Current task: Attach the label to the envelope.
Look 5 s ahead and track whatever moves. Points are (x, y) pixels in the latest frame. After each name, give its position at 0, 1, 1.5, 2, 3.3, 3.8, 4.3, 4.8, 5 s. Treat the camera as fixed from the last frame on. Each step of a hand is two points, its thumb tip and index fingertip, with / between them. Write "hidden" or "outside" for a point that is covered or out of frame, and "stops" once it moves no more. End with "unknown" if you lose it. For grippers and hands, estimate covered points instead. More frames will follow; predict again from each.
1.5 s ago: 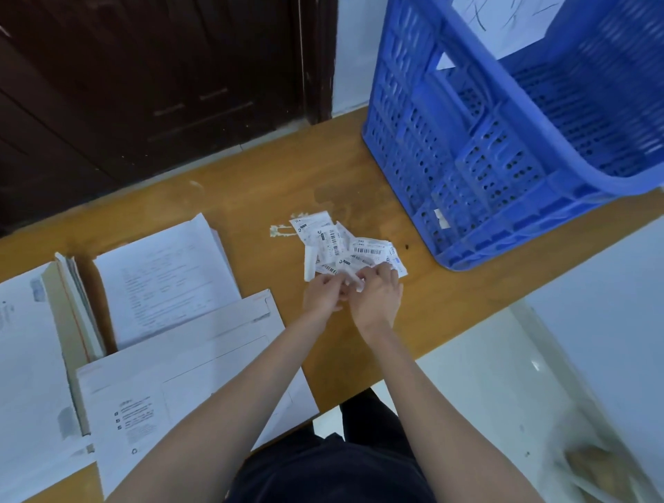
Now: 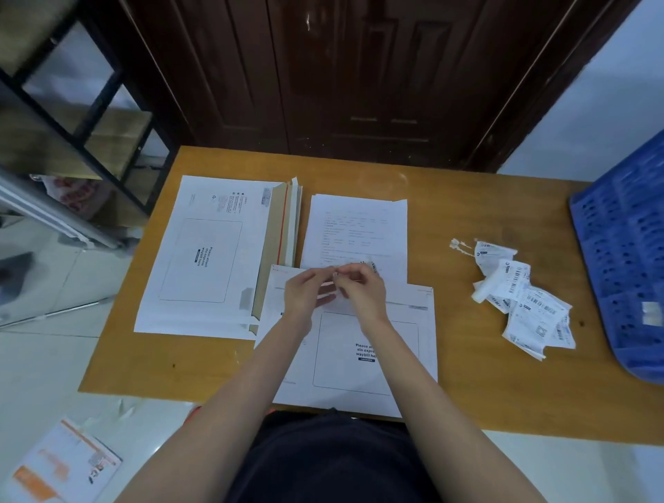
white barcode shipping label: (359, 270) (357, 268) (360, 258) (355, 262) (337, 272) (341, 269) (343, 281) stops
left hand: (329, 270)/(334, 272) (333, 271)/(336, 273) (334, 268)/(336, 273) (330, 269)/(337, 273) (322, 264)/(323, 278) (331, 270)/(326, 280) (344, 270)/(338, 288) (353, 282)/(339, 281) (352, 284)/(340, 284)
right hand: (334, 279)/(337, 273) (339, 269)/(336, 274) (337, 273)/(336, 276) (345, 271)/(345, 278) (327, 276)/(333, 282) (336, 277)/(336, 280) (344, 280)/(343, 284) stops

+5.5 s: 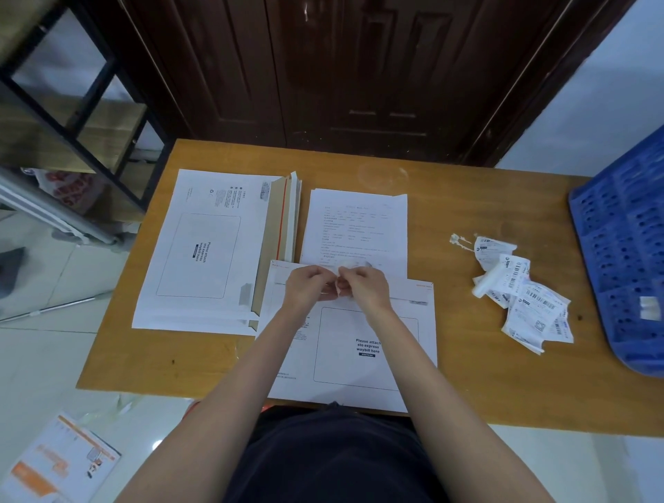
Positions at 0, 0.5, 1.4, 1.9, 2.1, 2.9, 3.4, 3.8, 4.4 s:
left hand: (332, 279)/(336, 281) (337, 270)/(338, 278) (325, 277)/(327, 283) (330, 287)/(329, 287) (325, 290)/(326, 291) (351, 294)/(332, 285) (344, 288)/(333, 286) (329, 289)/(331, 289) (330, 279)/(330, 281)
right hand: (340, 268)/(336, 282) (342, 269)/(339, 284) (339, 273)/(334, 290) (333, 290)/(342, 300) (337, 295)/(349, 303) (344, 283)/(346, 286) (339, 282)/(341, 286) (338, 281)/(337, 287) (340, 277)/(335, 281)

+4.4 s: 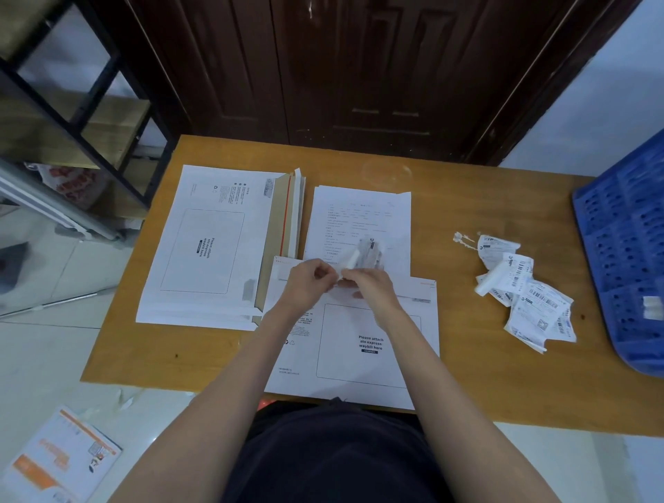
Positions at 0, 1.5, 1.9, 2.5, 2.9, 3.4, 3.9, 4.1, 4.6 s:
white barcode shipping label: (361, 255) (350, 266) (343, 257) (340, 262) (333, 270) (342, 274) hidden hidden hidden
left hand: (333, 276)/(334, 278) (325, 286)/(331, 285) (327, 267)/(330, 273) (317, 250)/(325, 270) (319, 254)/(326, 276) (334, 253)/(350, 260) (335, 240)/(345, 260) (334, 243)/(341, 263) (327, 253)/(333, 274)
right hand: (343, 273)/(338, 277) (346, 288)/(345, 292) (336, 269)/(333, 270) (329, 268)/(328, 268) (339, 273)/(339, 271) (355, 243)/(339, 266) (348, 241)/(340, 265) (351, 244)/(335, 271) (355, 252)/(355, 269)

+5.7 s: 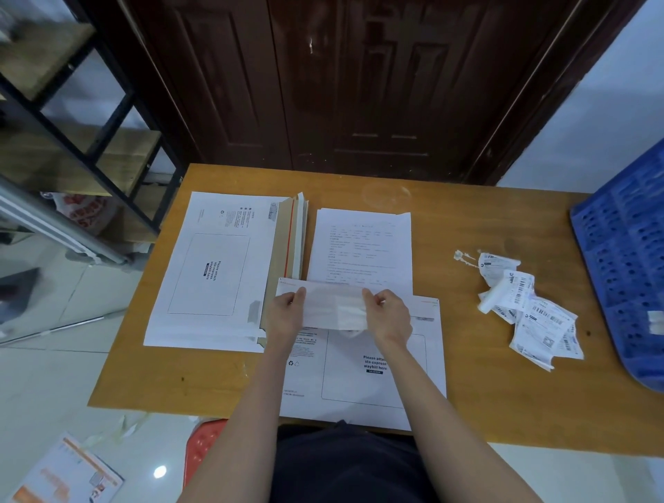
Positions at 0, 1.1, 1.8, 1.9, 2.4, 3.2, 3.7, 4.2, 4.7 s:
white barcode shipping label: (351, 312) (349, 314) (354, 316) (378, 317) (402, 331) (439, 344) (444, 303) (380, 316) (378, 325)
translucent label backing paper: (316, 308) (289, 307) (285, 306) (257, 283) (333, 269) (463, 269) stops
left hand: (300, 287)/(306, 307) (266, 293)/(267, 303) (254, 293)/(255, 303) (235, 284)/(235, 294) (347, 258)/(337, 262) (466, 268)/(471, 262) (415, 271)/(420, 294) (380, 298)/(384, 314) (373, 328)/(372, 331)
right hand: (370, 289)/(373, 304) (375, 294)/(377, 309) (387, 297)/(387, 314) (404, 299)/(402, 317) (409, 307)/(401, 324) (452, 317)/(437, 331) (457, 288)/(459, 312) (379, 319)/(370, 310) (379, 327)/(378, 330)

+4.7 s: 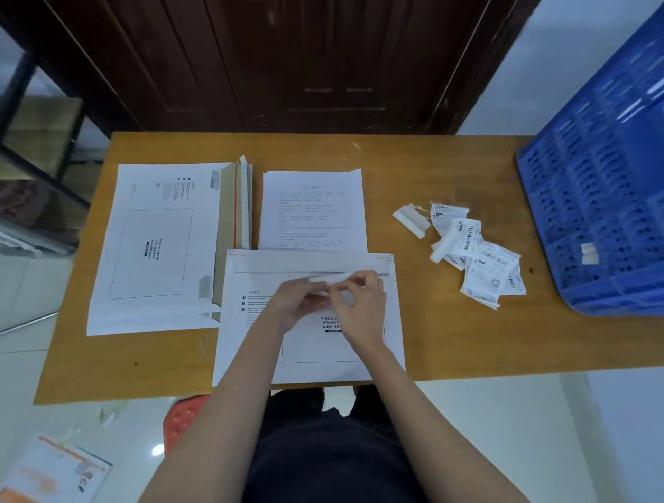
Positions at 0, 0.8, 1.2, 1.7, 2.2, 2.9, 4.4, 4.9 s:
white barcode shipping label: (332, 286) (329, 315) (328, 318) (328, 317) (326, 302) (340, 315) (335, 311) (335, 311)
left hand: (327, 289)/(327, 293) (316, 335)/(333, 314) (313, 336)/(332, 313) (316, 320)/(326, 309) (322, 301)/(317, 301) (334, 311)/(327, 307) (323, 292)/(315, 297) (320, 294)/(314, 297)
right hand: (332, 287)/(332, 291) (333, 311)/(345, 304) (332, 305)/(341, 308) (341, 294)/(341, 307) (337, 301)/(348, 288) (345, 304)/(350, 303) (349, 301)/(346, 295) (350, 302)/(346, 294)

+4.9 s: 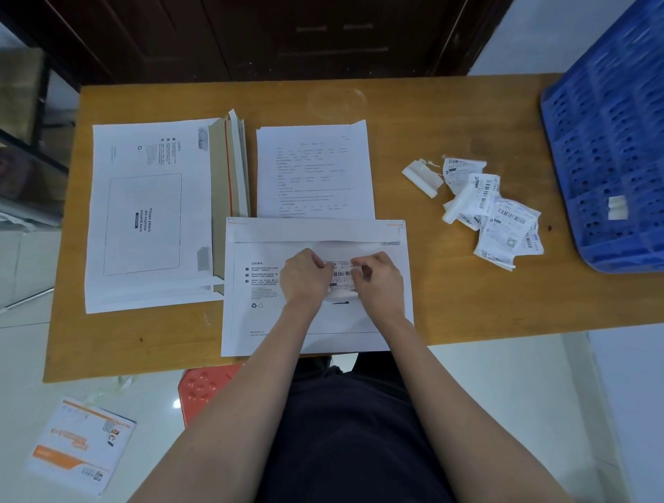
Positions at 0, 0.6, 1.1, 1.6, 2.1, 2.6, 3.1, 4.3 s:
white barcode shipping label: (342, 279) (343, 279) (345, 283) (342, 285) (343, 294) (346, 300) stops
left hand: (326, 261)/(320, 265) (327, 259)/(309, 266) (330, 290)/(323, 280) (331, 298)/(335, 271) (338, 313)/(338, 263) (337, 330)/(333, 260) (336, 335)/(332, 260) (377, 280)/(375, 256)
right hand: (358, 269)/(353, 261) (358, 272)/(361, 266) (360, 282)/(363, 269) (359, 292)/(368, 270) (353, 312)/(365, 268) (357, 331)/(367, 267) (363, 328)/(357, 262) (394, 290)/(414, 279)

